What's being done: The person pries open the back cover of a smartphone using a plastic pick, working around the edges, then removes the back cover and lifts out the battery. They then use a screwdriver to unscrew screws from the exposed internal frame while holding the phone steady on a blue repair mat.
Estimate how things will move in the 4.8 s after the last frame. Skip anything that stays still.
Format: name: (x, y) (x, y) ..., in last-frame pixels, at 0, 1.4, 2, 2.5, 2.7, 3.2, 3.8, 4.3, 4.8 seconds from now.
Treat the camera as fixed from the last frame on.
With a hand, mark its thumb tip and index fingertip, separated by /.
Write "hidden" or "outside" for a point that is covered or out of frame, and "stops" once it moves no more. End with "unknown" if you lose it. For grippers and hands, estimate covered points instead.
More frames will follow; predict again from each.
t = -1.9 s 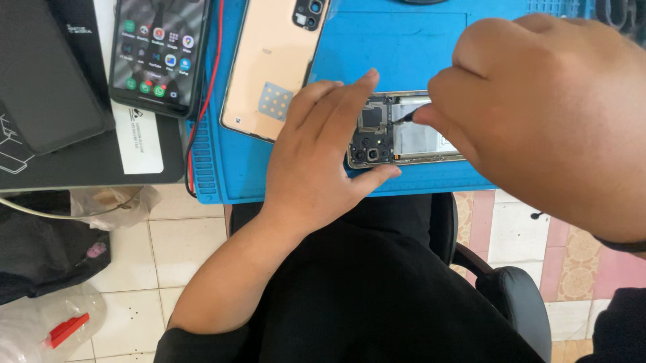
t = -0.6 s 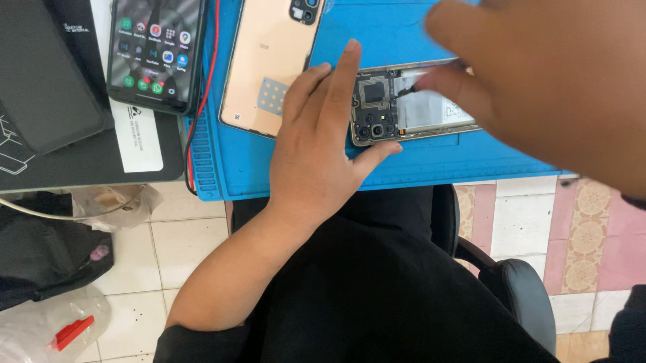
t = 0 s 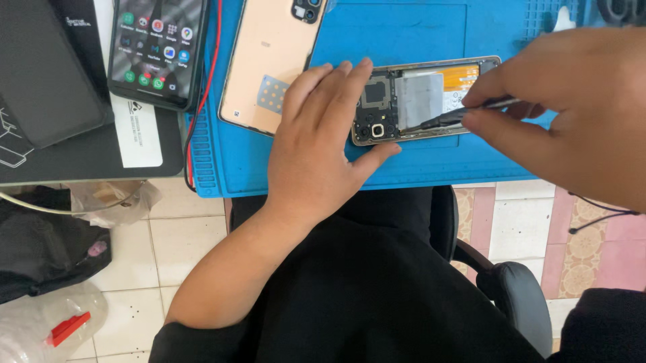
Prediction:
opened smartphone with exposed internals: (426, 100) (413, 84) (415, 86) (407, 99) (415, 101) (423, 96) (415, 98) (368, 109) (373, 114)
gray precision screwdriver: (459, 114) (408, 131) (411, 129) (414, 128) (415, 128) (432, 103) (415, 113) hidden hidden
left hand: (396, 150)/(364, 62) (391, 149)/(356, 50) (389, 149)/(354, 53) (387, 154)/(352, 56) (387, 155)/(351, 55) (391, 155)/(359, 53) stops
right hand: (478, 122)/(479, 97) (446, 140)/(424, 111) (443, 146)/(407, 105) (440, 156)/(408, 122) (446, 146)/(435, 126) (449, 99)/(458, 85) (434, 110)/(450, 105) (415, 131)/(426, 111) (410, 129)/(385, 95)

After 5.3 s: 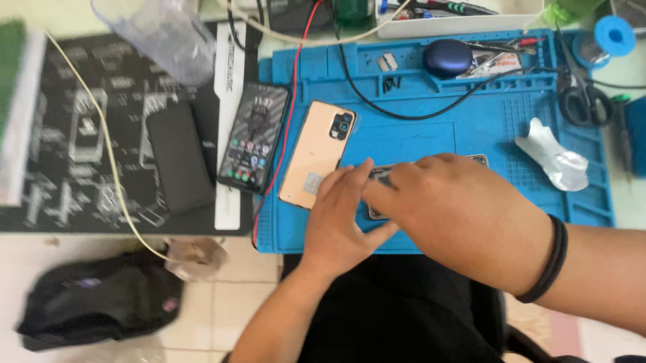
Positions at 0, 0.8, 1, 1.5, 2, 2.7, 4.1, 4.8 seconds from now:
opened smartphone with exposed internals: (382, 176) (405, 179) (398, 191) (429, 193) (425, 191) (390, 189) (376, 211) (374, 210)
gray precision screwdriver: hidden hidden (402, 198) (442, 182) (438, 181) hidden hidden hidden
left hand: (395, 223)/(370, 165) (399, 224)/(382, 177) (402, 221)/(384, 182) (388, 204)/(381, 193) (404, 228)/(356, 161) (402, 226)/(349, 148) (393, 222)/(357, 156) (394, 225)/(363, 164)
right hand: (410, 215)/(385, 195) (408, 221)/(398, 198) (415, 213)/(406, 189) (456, 181)/(461, 173) (445, 177)/(457, 170) (405, 205)/(424, 198) (396, 199)/(360, 176) (404, 202)/(366, 174)

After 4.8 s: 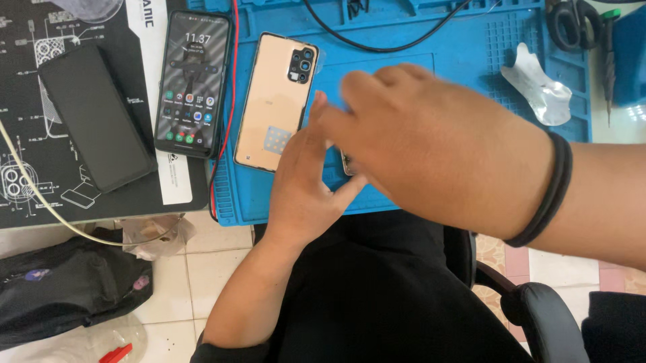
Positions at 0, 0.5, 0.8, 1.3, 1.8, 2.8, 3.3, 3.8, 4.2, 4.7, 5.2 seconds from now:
opened smartphone with exposed internals: (348, 163) (372, 154) (403, 140) (362, 158) (369, 152) (366, 155) (361, 156) (381, 148) (373, 148) (407, 135) (410, 133)
gray precision screwdriver: hidden (360, 137) (381, 118) hidden hidden hidden hidden hidden hidden (383, 101) (379, 93)
left hand: (371, 177)/(332, 110) (373, 181)/(319, 92) (375, 180)/(318, 91) (375, 180)/(318, 92) (378, 180)/(317, 90) (379, 180)/(321, 95) (375, 178)/(321, 94) (376, 177)/(318, 90) (379, 179)/(321, 90) (379, 178)/(313, 87) (380, 179)/(315, 87)
right hand: (382, 151)/(337, 122) (380, 136)/(372, 122) (393, 110)/(405, 98) (377, 137)/(399, 127) (376, 126)/(404, 108) (370, 133)/(410, 121) (365, 143)/(371, 122) (364, 132)/(367, 106) (366, 132)/(359, 102) (388, 111)/(383, 84) (388, 83)/(401, 69)

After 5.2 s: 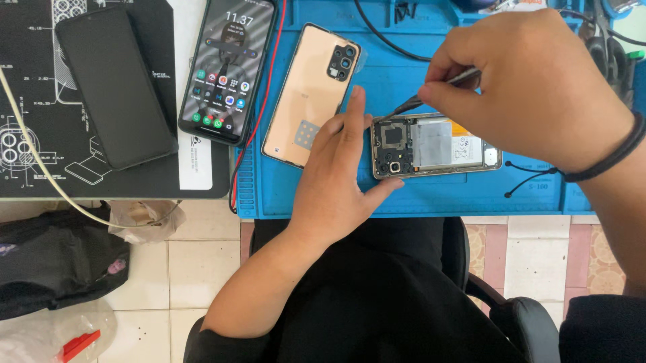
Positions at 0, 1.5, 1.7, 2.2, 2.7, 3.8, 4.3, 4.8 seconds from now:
opened smartphone with exposed internals: (436, 144) (430, 149) (422, 154) (425, 154) (435, 144) (433, 153) stops
gray precision screwdriver: (416, 102) (399, 99) (407, 101) (423, 105) (436, 109) (447, 126) (444, 131) (442, 129)
left hand: (399, 187)/(353, 88) (398, 187)/(353, 90) (398, 187)/(353, 90) (399, 186)/(354, 89) (403, 185)/(360, 88) (370, 131)/(370, 114) (347, 129)/(338, 127) (284, 147)/(264, 154)
right hand: (427, 93)/(441, 81) (420, 95)/(411, 80) (422, 102)/(428, 85) (398, 119)/(431, 89) (446, 101)/(462, 100) (459, 123)/(465, 127) (451, 129)/(463, 132) (449, 127)/(463, 123)

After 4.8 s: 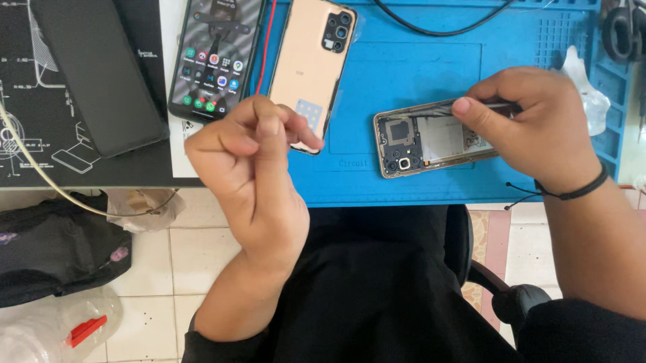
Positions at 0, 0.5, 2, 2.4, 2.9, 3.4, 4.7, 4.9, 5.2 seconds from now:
opened smartphone with exposed internals: (439, 138) (439, 138) (400, 118) (428, 123) (445, 130) (439, 130) (434, 130) (432, 128) (433, 122)
gray precision screwdriver: (448, 111) (456, 157) hidden hidden (457, 147) (445, 153) (435, 154) (430, 154) (435, 129)
left hand: (280, 131)/(258, 139) (372, 137)/(368, 105) (399, 177)/(361, 93) (400, 179)/(371, 89) (401, 182)/(371, 85) (402, 179)/(366, 82) (408, 180)/(377, 82) stops
right hand: (456, 109)/(472, 105) (456, 163)/(478, 144) (424, 166)/(394, 140) (443, 182)/(444, 159) (467, 154)/(475, 133) (448, 154)/(455, 136) (445, 150)/(455, 141) (444, 152)/(454, 144) (449, 182)/(422, 160)

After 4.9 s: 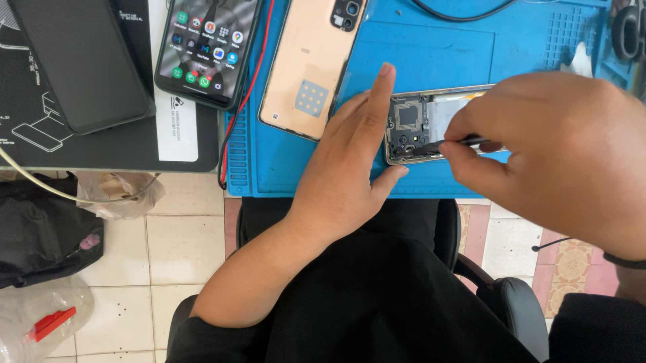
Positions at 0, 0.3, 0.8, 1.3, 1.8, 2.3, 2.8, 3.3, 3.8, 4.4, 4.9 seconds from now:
opened smartphone with exposed internals: (436, 119) (439, 113) (426, 110) (449, 124) (444, 119) (430, 116) (423, 126) (440, 131) (442, 129) (452, 124) (452, 122)
gray precision screwdriver: (440, 146) (444, 120) (450, 82) (455, 51) (452, 53) (452, 53) (452, 53) (452, 53) (452, 53) (445, 56) (482, 76)
left hand: (408, 174)/(387, 66) (406, 171)/(386, 70) (407, 171)/(382, 69) (402, 169)/(372, 66) (400, 172)/(369, 68) (406, 169)/(373, 69) (398, 169)/(375, 67) (399, 170)/(366, 61) (398, 164)/(357, 59) (407, 168)/(358, 58) (410, 166)/(357, 56)
right hand: (450, 144)/(460, 137) (453, 176)/(426, 153) (437, 173)/(438, 145) (469, 59)/(470, 43) (425, 140)/(458, 95) (430, 125)/(442, 118) (405, 171)/(401, 92) (411, 174)/(403, 98) (410, 176)/(405, 97) (479, 68)/(483, 50) (520, 67)/(517, 57)

